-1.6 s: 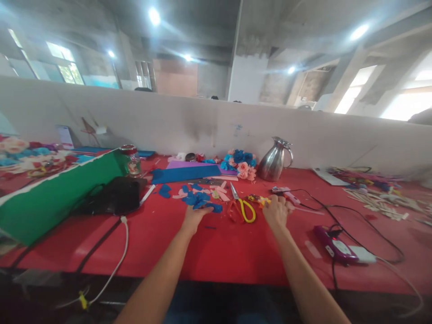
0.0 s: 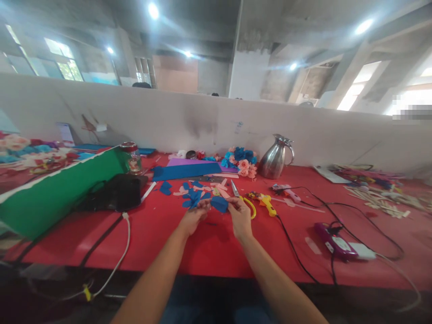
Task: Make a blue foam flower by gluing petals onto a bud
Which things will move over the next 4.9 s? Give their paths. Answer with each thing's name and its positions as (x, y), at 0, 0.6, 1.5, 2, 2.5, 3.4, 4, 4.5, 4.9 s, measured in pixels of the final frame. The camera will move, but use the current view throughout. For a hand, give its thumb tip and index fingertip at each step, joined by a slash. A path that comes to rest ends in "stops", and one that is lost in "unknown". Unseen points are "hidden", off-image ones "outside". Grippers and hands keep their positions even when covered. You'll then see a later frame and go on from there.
blue foam petal: (220, 204) (217, 207) (212, 210) (212, 214) (214, 216) stops
scissors with red and yellow handles: (240, 199) (240, 199) (246, 221) (243, 269) (239, 257) (240, 256) (239, 252) (232, 205) (252, 207)
right hand: (228, 203)/(227, 201) (228, 208)/(225, 206) (246, 237)/(246, 220) (252, 275)/(239, 284) (241, 253)/(233, 267) (242, 246)/(234, 274) (239, 248)/(233, 270) (235, 216)/(234, 209) (214, 213)/(214, 213)

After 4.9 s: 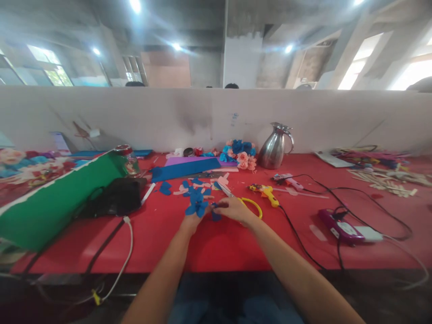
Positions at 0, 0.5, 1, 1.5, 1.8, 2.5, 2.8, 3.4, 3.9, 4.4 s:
blue foam flower: (196, 204) (196, 193) (197, 191) (198, 190) stops
blue foam petal: (215, 214) (225, 192) (227, 191) (227, 191) (218, 189) (211, 189) (211, 192) hidden hidden hidden
left hand: (214, 205)/(210, 197) (206, 197)/(207, 198) unknown
right hand: (215, 209)/(214, 209) (226, 191)/(227, 194) (229, 191)/(230, 192) (229, 191)/(229, 193) (221, 190)/(221, 192) (215, 190)/(212, 190) (213, 193)/(211, 193) (212, 193)/(210, 194) (213, 194)/(211, 197) (213, 201)/(211, 196)

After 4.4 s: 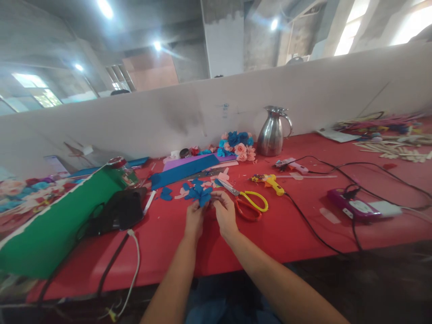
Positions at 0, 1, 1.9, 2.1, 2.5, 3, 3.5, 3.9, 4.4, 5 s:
blue foam flower: (200, 193) (205, 195) (209, 192) (215, 187) (210, 191) (211, 195) (212, 197) (211, 196) (213, 199) (206, 195)
left hand: (212, 201)/(211, 198) (216, 205)/(218, 203) (215, 205)/(216, 209) (210, 200)/(209, 200) (212, 201)/(212, 197) (213, 202)/(214, 199) (214, 203)/(216, 202) (214, 201)/(217, 201) (212, 202)/(217, 200) (207, 201)/(211, 202)
right hand: (214, 201)/(210, 197) (210, 201)/(210, 199) (213, 201)/(215, 209) (217, 197)/(217, 201) (215, 203)/(211, 204) (217, 206)/(212, 207) (216, 207)/(210, 209) (214, 209)/(209, 212) (214, 209)/(213, 215) (213, 212)/(209, 206)

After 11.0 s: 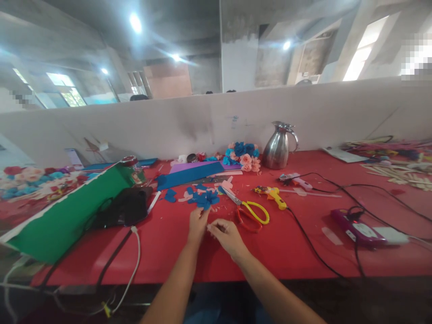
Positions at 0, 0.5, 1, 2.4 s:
blue foam flower: (207, 199) (198, 195) (198, 195) (211, 202)
scissors with red and yellow handles: (244, 207) (242, 205) (246, 207) (264, 213)
left hand: (210, 206)/(212, 211) (203, 201)/(207, 209) (204, 202)/(206, 210) (206, 206)/(211, 202)
right hand: (208, 226)/(209, 235) (247, 215)/(244, 207) (259, 219)/(251, 209) (246, 218)/(241, 216)

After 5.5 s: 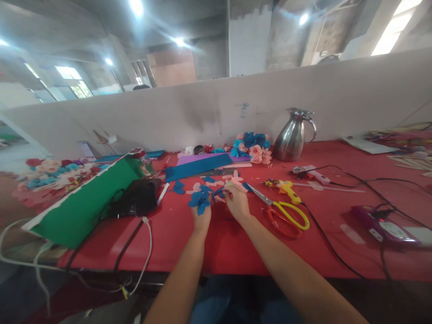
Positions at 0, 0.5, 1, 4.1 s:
blue foam petal: (219, 192) (223, 187) (222, 190) (225, 205)
right hand: (226, 192)/(221, 192) (226, 188)/(223, 185) (220, 196)/(220, 194) (260, 195)/(255, 191)

